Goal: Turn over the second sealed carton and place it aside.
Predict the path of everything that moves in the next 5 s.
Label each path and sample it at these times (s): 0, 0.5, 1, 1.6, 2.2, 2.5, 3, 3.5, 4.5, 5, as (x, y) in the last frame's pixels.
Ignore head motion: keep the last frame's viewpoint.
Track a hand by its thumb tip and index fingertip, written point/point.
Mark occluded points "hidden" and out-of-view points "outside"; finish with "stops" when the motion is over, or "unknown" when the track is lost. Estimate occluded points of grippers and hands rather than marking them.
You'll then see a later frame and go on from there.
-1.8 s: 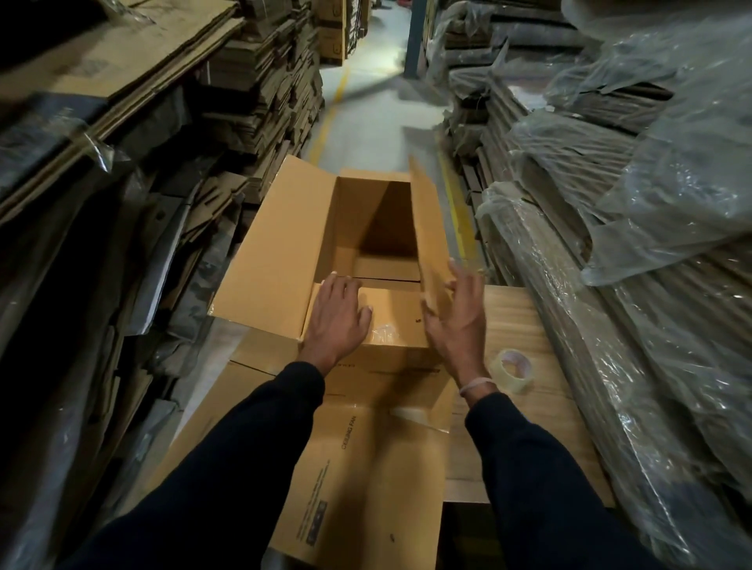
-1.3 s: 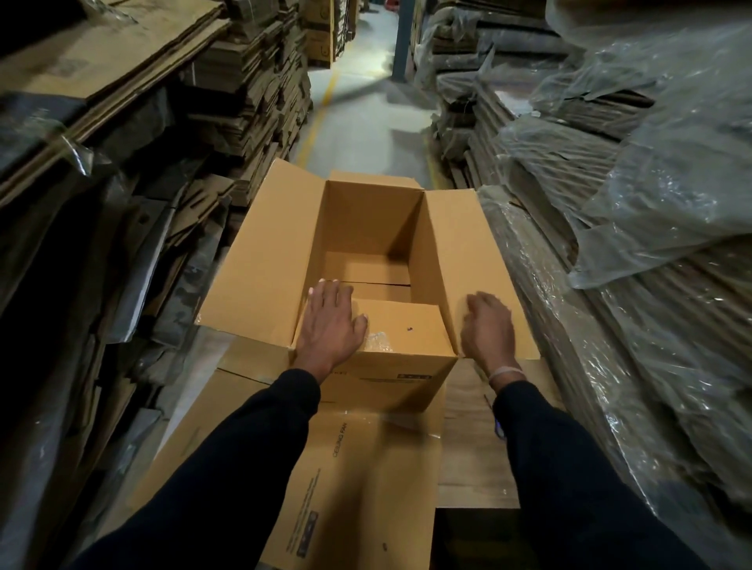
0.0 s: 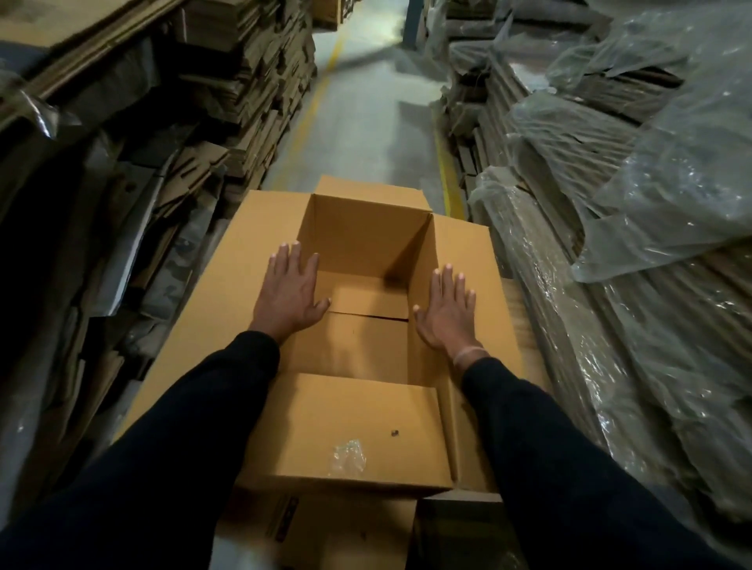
brown carton with taped seam: (355, 347) (346, 356) (351, 342) (350, 350) (364, 338) (361, 332) (389, 337) (392, 342) (367, 337) (307, 445)
left hand: (328, 298)/(311, 250) (337, 301)/(313, 249) (342, 292)/(299, 238) (329, 292)/(302, 242) (261, 284)/(210, 258) (263, 252)/(235, 214) (384, 344)/(367, 297) (382, 337)/(367, 295) (357, 314)/(281, 299) (288, 448)/(178, 501)
right hand: (419, 304)/(440, 269) (406, 228)/(436, 204) (446, 175)/(421, 189) (400, 251)/(409, 223) (389, 284)/(403, 254) (388, 291)/(405, 258) (426, 312)/(443, 277) (469, 275)/(520, 242) (399, 324)/(429, 279) (343, 406)/(333, 318)

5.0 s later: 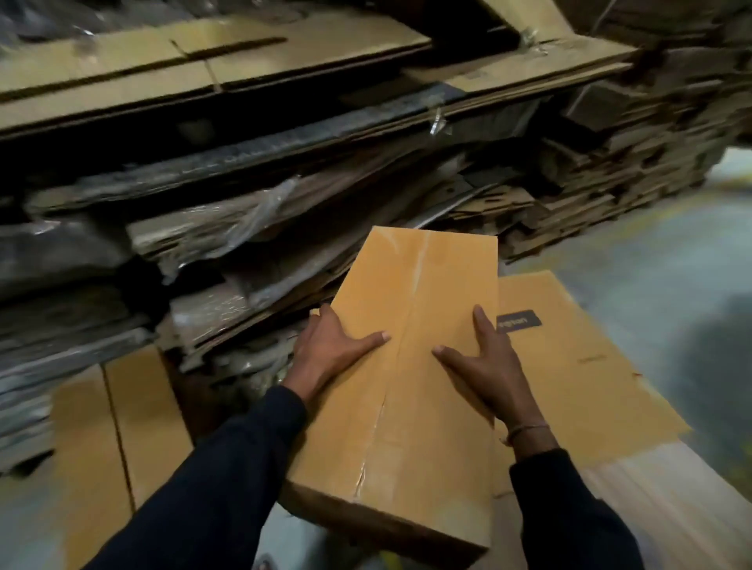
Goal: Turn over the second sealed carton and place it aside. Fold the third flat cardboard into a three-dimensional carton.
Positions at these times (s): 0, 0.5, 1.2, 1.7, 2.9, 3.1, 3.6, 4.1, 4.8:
brown carton with taped seam: (399, 376) (254, 408) (89, 514) (80, 452) (123, 415) (123, 415) hidden hidden hidden
brown Crompton carton: (564, 370) (564, 370) (564, 370) (564, 370) (430, 361) (450, 354) (477, 351) (463, 329) (477, 339)
left hand: (390, 334)/(334, 312) (202, 374)/(168, 364) outside (6, 498)/outside (357, 443)/(361, 389) (391, 446)/(399, 396) (433, 441)/(459, 410) (486, 406)/(486, 403) (472, 378)/(491, 341)
right hand: (436, 346)/(481, 304) (269, 372)/(318, 313) (48, 497)/(127, 415) (75, 444)/(102, 394) (347, 480)/(392, 435) (391, 496)/(426, 436) (466, 474)/(532, 480) (467, 417)/(476, 404) (510, 431)/(509, 430)

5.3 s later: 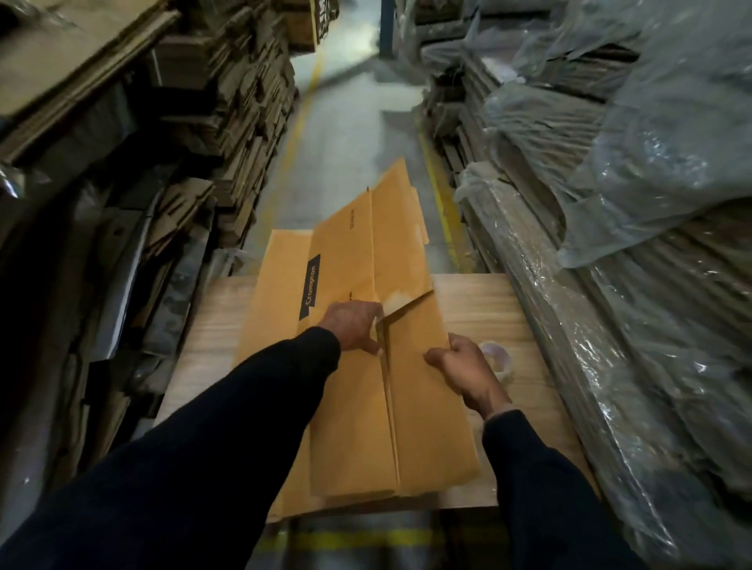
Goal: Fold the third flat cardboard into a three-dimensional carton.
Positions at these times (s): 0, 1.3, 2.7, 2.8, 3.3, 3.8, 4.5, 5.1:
brown Crompton carton: (353, 341) (345, 310) (343, 312) (344, 320) (345, 295) (338, 321) (332, 352) (325, 364)
left hand: (377, 351)/(377, 316) (267, 346)/(270, 274) (309, 359)/(254, 267) (310, 374)/(254, 276) (315, 337)/(262, 255) (313, 368)/(265, 300) (327, 354)/(275, 301) (295, 316)/(262, 286)
right hand: (427, 351)/(422, 345) (463, 254)/(461, 257) (500, 263)/(482, 264) (508, 274)/(490, 270) (471, 267)/(466, 266) (439, 303)/(445, 296) (389, 355)/(423, 310) (392, 351)/(420, 315)

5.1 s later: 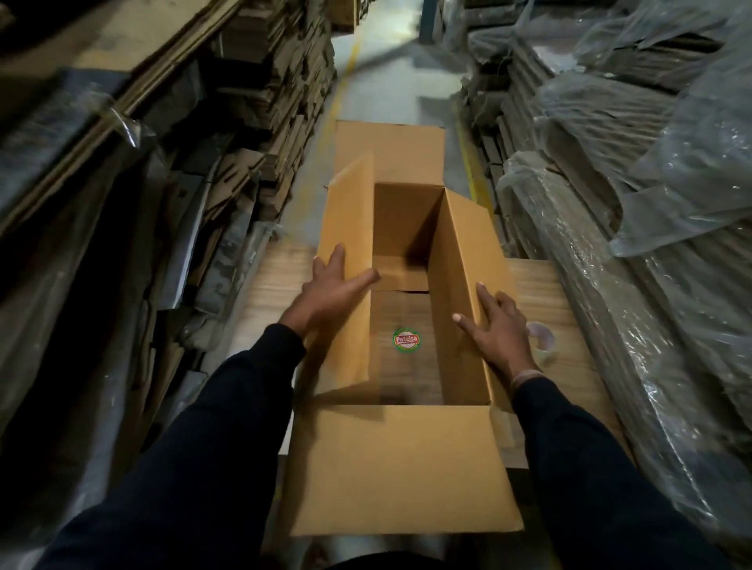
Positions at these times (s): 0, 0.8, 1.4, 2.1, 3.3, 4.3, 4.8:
brown Crompton carton: (399, 317) (377, 322) (385, 327) (379, 310) (390, 308) (386, 319) (379, 325)
left hand: (381, 269)/(342, 244) (306, 294)/(314, 261) (332, 284)/(317, 261) (346, 283)/(326, 258) (354, 238)/(318, 214) (352, 270)/(331, 226) (277, 259)/(245, 230)
right hand: (457, 315)/(483, 284) (454, 313)/(478, 290) (493, 458)/(499, 359) (460, 374)/(491, 339) (476, 158)/(449, 179) (418, 236)/(426, 213) (409, 263)/(423, 234)

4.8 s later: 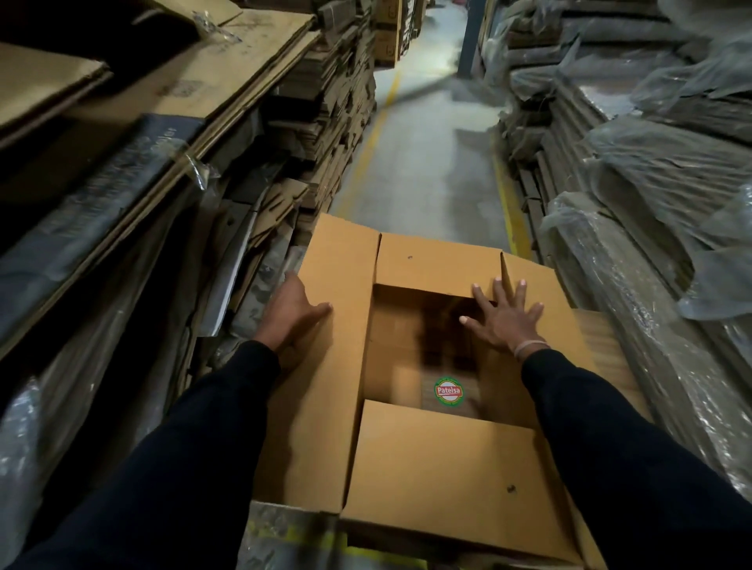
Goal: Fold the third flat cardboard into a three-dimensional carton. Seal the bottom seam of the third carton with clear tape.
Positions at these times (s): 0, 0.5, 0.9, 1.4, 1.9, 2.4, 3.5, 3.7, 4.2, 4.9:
brown Crompton carton: (429, 382) (454, 386) (453, 396) (464, 391) (443, 390) (433, 399) (423, 408) (425, 404) (460, 385) (460, 385)
roll of clear tape: (599, 412) (599, 412) (599, 412) (599, 412) (599, 412) (599, 412) (581, 397) (591, 367) (503, 315) (465, 269)
left hand: (329, 306)/(299, 275) (461, 353)/(441, 301) (453, 362)/(436, 312) (455, 363)/(439, 311) (447, 360)/(442, 323) (477, 370)/(472, 330) (491, 364)/(481, 330) (497, 366)/(494, 335) (487, 265)/(490, 282) (460, 248)/(454, 259)
right hand: (462, 316)/(477, 285) (471, 325)/(487, 289) (517, 339)/(544, 311) (599, 314)/(589, 310) (460, 366)/(478, 332) (478, 368)/(485, 335) (587, 389)/(578, 387) (594, 356)/(591, 352) (503, 283)/(499, 286) (459, 280)/(459, 272)

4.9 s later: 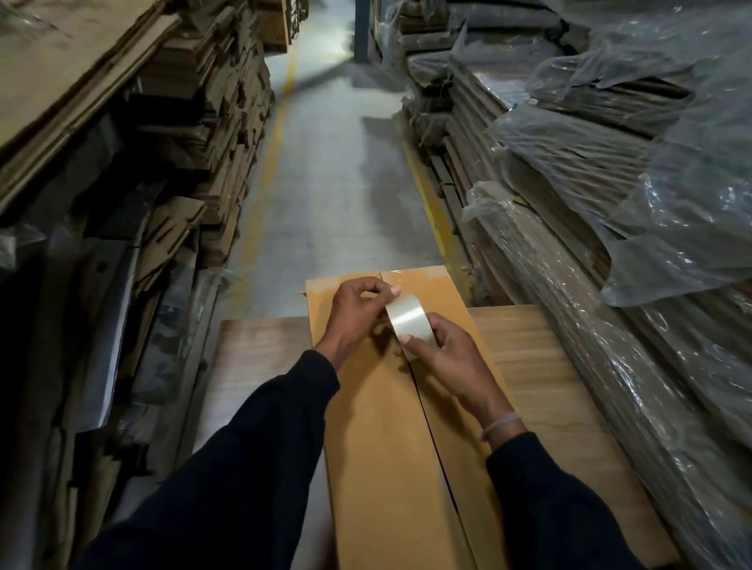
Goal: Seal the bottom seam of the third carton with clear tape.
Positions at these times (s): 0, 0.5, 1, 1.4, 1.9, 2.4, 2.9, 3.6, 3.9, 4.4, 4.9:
roll of clear tape: (410, 322) (406, 300) (408, 318) (411, 314) (415, 336) (413, 308) (419, 334) (432, 381) (431, 383) (452, 435) (452, 431)
left hand: (398, 288)/(393, 301) (382, 259)/(374, 271) (374, 263)/(362, 272) (378, 265)/(367, 260) (379, 260)/(381, 268) (386, 259)/(388, 260) (392, 277)/(392, 254) (396, 308)/(401, 282) (399, 324)/(406, 298) (400, 332)/(408, 306) (397, 371)/(418, 344)
right hand: (404, 335)/(403, 324) (402, 293)/(404, 307) (398, 291)/(409, 328) (406, 296)/(404, 322) (411, 307)/(411, 336) (414, 295)/(405, 311) (424, 322)/(411, 336) (434, 362)/(424, 372) (430, 359)/(422, 372) (443, 386)/(440, 430) (452, 437)/(448, 437)

